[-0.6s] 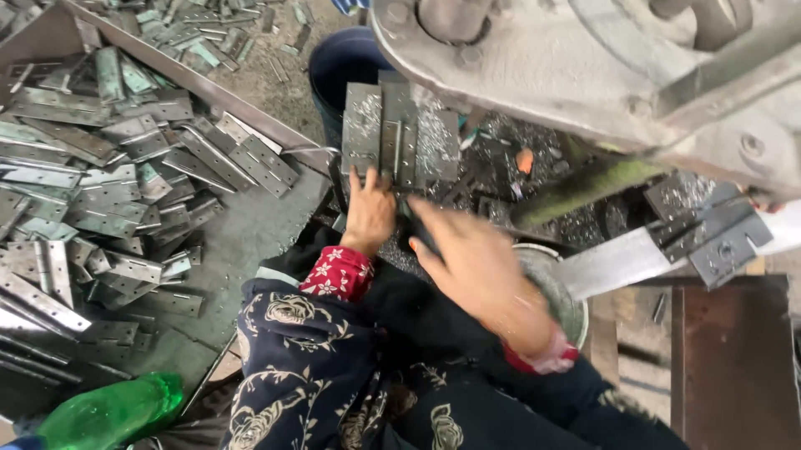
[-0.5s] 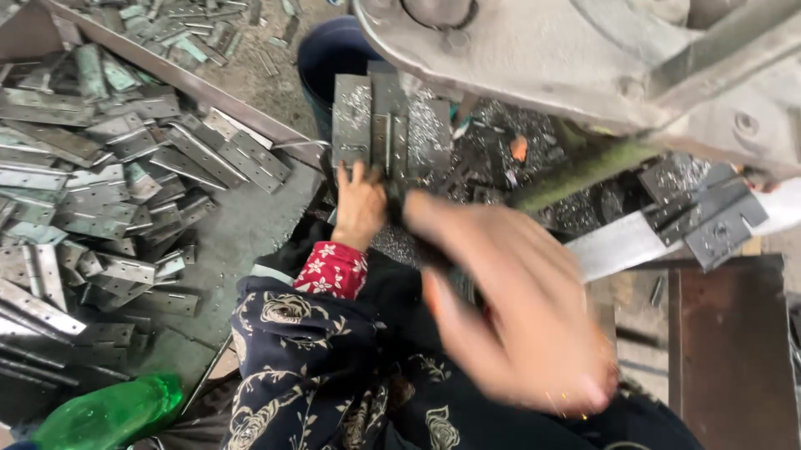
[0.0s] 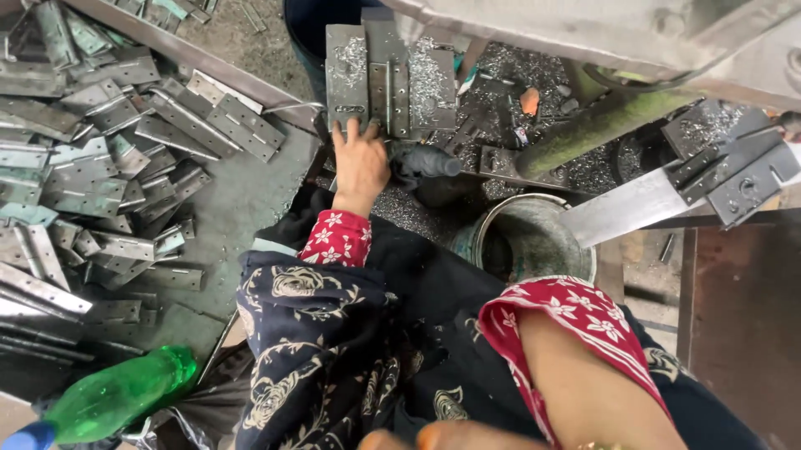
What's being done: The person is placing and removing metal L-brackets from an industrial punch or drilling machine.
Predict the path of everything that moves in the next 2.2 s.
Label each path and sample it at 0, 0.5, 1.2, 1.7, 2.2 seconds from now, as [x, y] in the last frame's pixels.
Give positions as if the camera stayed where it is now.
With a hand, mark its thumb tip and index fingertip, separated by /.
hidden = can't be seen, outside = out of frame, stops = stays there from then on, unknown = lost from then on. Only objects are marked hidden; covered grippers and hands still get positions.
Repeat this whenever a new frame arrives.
steel hinge bracket: [388, 98] [388, 98] [376, 98] [408, 114] [382, 93]
left hand: [378, 158]/[375, 146] [376, 150]/[374, 130] [381, 160]/[380, 146] [381, 128]/[374, 120] [376, 152]/[374, 119]
right hand: [406, 382]/[380, 332] [374, 169]/[373, 142] [415, 223]/[419, 218] [434, 145]/[442, 126] [407, 158]/[397, 127]

